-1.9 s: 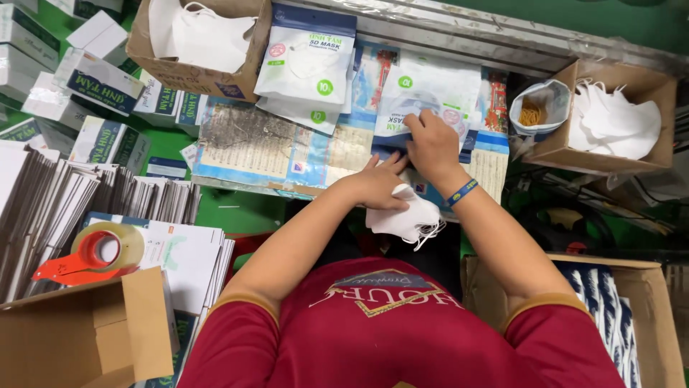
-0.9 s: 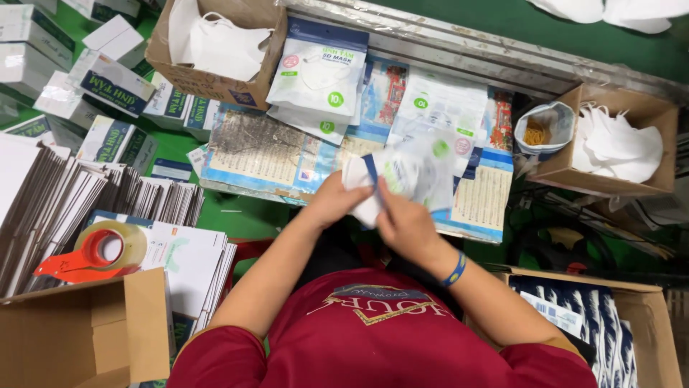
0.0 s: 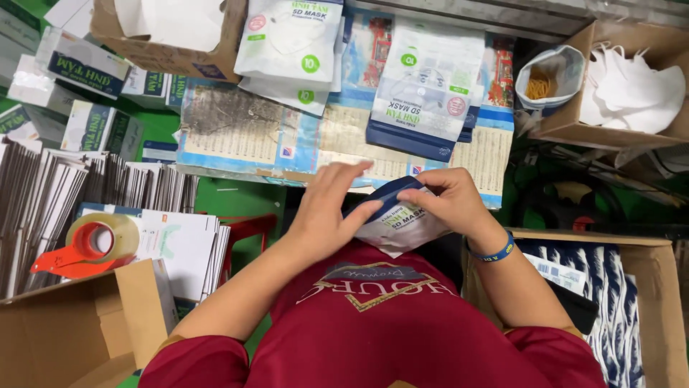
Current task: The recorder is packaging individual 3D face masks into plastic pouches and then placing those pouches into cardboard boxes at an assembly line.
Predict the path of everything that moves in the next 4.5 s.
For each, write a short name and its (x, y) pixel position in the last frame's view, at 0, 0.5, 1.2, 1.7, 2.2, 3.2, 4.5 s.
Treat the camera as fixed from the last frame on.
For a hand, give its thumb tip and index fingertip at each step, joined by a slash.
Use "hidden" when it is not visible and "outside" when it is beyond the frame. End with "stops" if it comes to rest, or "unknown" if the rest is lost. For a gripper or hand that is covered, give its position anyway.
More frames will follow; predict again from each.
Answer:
white and navy mask pouch: (401, 218) (387, 206) (278, 7) (296, 52) (297, 146) outside (85, 309)
stack of filled mask pouches: (291, 48) (291, 48) (291, 48) (298, 48) (292, 125) outside (56, 336)
left hand: (378, 207)/(373, 180) (356, 196)/(344, 190) (276, 24)/outside (289, 73)/(239, 33) (291, 159)/(226, 84) outside (61, 299)/(54, 296)
right hand: (402, 201)/(403, 199) (414, 169)/(411, 170) outside (316, 50)/(317, 49) (314, 159)/(308, 111) (276, 262)/(255, 245) (324, 244)/(312, 230)

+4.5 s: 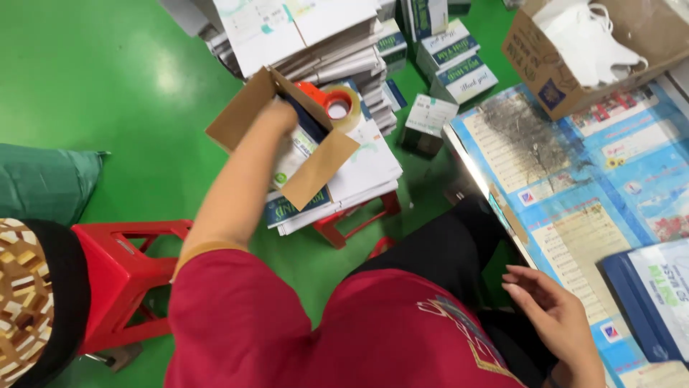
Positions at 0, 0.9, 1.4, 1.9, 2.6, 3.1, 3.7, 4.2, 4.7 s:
white and navy mask pouch: (295, 145) (274, 93) (292, 141) (275, 144) stops
stack of filled mask pouches: (298, 149) (283, 146) (283, 146) (283, 146) hidden hidden hidden hidden hidden
stack of white face masks: outside outside outside outside outside outside outside (636, 241) (670, 265)
left hand: (294, 126)/(291, 121) (239, 78)/(232, 60) (272, 107)/(268, 104) (311, 142)/(286, 137) (625, 106)/(654, 81) outside outside (593, 237)/(630, 204) (611, 244)/(632, 219)
right hand: (513, 288)/(510, 266) (519, 292)/(516, 271) (522, 301)/(520, 279) (516, 307)/(514, 286) outside outside outside (603, 250)/(637, 232) (618, 268)/(635, 249)

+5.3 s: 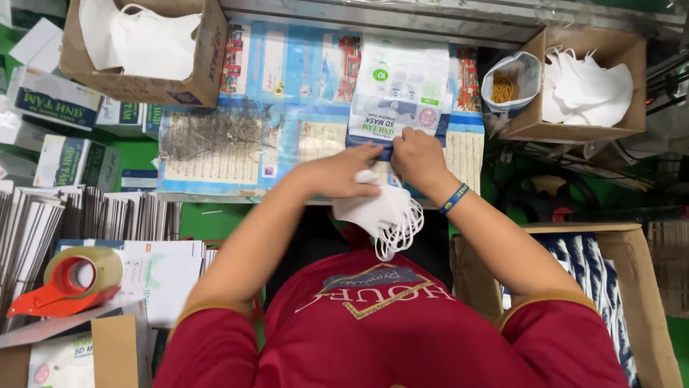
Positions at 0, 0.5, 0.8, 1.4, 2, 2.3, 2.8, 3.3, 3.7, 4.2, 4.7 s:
stack of white face masks: (381, 213) (381, 192) (350, 164) hidden hidden hidden hidden hidden hidden hidden hidden
white and navy mask pouch: (398, 106) (405, 121) (412, 131) (370, 201) (369, 230) (365, 227) (390, 225) (389, 225) (262, 105) (263, 94) (263, 94)
left hand: (373, 193)/(371, 153) (367, 179)/(378, 167) (349, 148)/(353, 142) (368, 231)/(373, 218) (352, 230)/(357, 207) (352, 225)/(344, 214) (366, 229)/(357, 215) (362, 232)/(361, 216) (253, 66)/(257, 39) outside outside
right hand: (398, 155)/(400, 151) (397, 127)/(384, 122) (383, 149)/(378, 134) (342, 244)/(325, 207) (375, 217)/(368, 203) (381, 208)/(375, 196) (411, 201)/(412, 195) (413, 205)/(413, 201) (399, 95)/(396, 87) outside outside

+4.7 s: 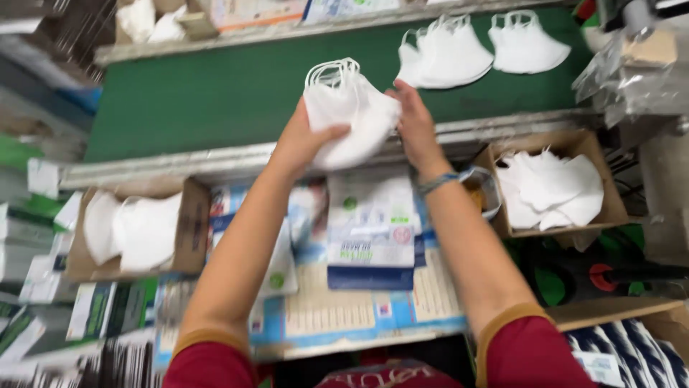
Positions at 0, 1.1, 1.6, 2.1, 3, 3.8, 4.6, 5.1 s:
stack of white face masks: (350, 119) outside (323, 385) outside outside outside outside outside
white and navy mask pouch: (370, 232) (370, 232) (370, 232) (336, 275) (362, 268) (384, 281) (358, 304) outside
left hand: (347, 134)/(329, 94) (334, 365)/(334, 345) unknown
right hand: (393, 105)/(385, 92) (351, 368)/(351, 350) (332, 379)/(323, 354) (353, 337)/(357, 333) (375, 338)/(373, 334) (383, 314)/(369, 308) (318, 362)/(306, 333) outside

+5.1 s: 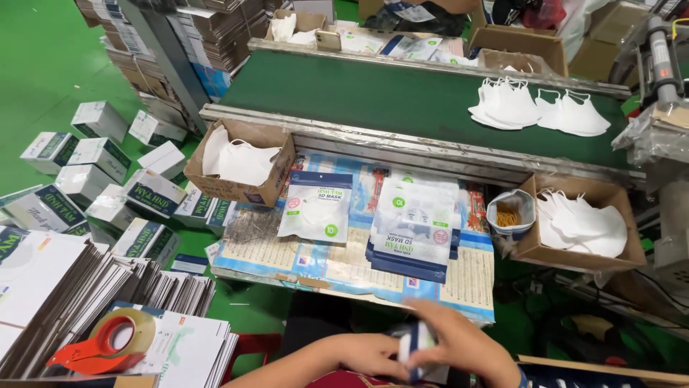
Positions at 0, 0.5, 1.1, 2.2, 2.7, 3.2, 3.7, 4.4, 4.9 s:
white and navy mask pouch: (425, 350) (413, 341) (390, 300) (333, 207) stops
stack of white face masks: (506, 105) (506, 105) (506, 105) (402, 86) (390, 217) (365, 291) (365, 288) (413, 293) (418, 269)
white and navy mask pouch: (413, 232) (413, 232) (413, 232) (413, 232) (413, 232) (413, 232) (413, 232) (429, 216) (429, 221)
left hand: (400, 364)/(404, 364) (392, 317)/(391, 295) (368, 271)/(372, 268) (399, 116)/(377, 106) (382, 246)/(381, 188) (371, 291)/(362, 239) (369, 279)/(368, 263) (408, 295)/(416, 261) (398, 274)/(407, 268)
right hand: (409, 360)/(404, 303) (418, 319)/(413, 316) (426, 287)/(422, 282) (402, 123)/(409, 116) (416, 251)/(401, 230) (380, 298)/(383, 273) (385, 287)/(388, 279) (434, 266)/(435, 259) (420, 237)/(411, 233)

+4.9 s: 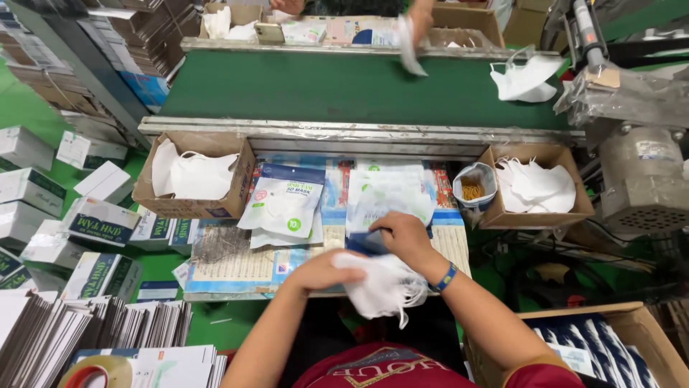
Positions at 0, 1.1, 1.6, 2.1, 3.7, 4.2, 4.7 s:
stack of white face masks: (381, 285) (352, 313) hidden hidden hidden hidden hidden
white and navy mask pouch: (390, 213) (360, 313) (384, 343) (406, 337) (277, 224) stops
left hand: (363, 277)/(372, 268) (375, 319)/(381, 299) (371, 334)/(366, 306) (357, 342)/(352, 336) (343, 337)/(356, 289) outside/(348, 380) (315, 316)/(320, 303)
right hand: (382, 233)/(372, 229) (360, 330)/(349, 280) (395, 328)/(390, 319) (432, 324)/(431, 321) (539, 294)/(541, 287) (568, 314)/(572, 311) (528, 195)/(531, 194)

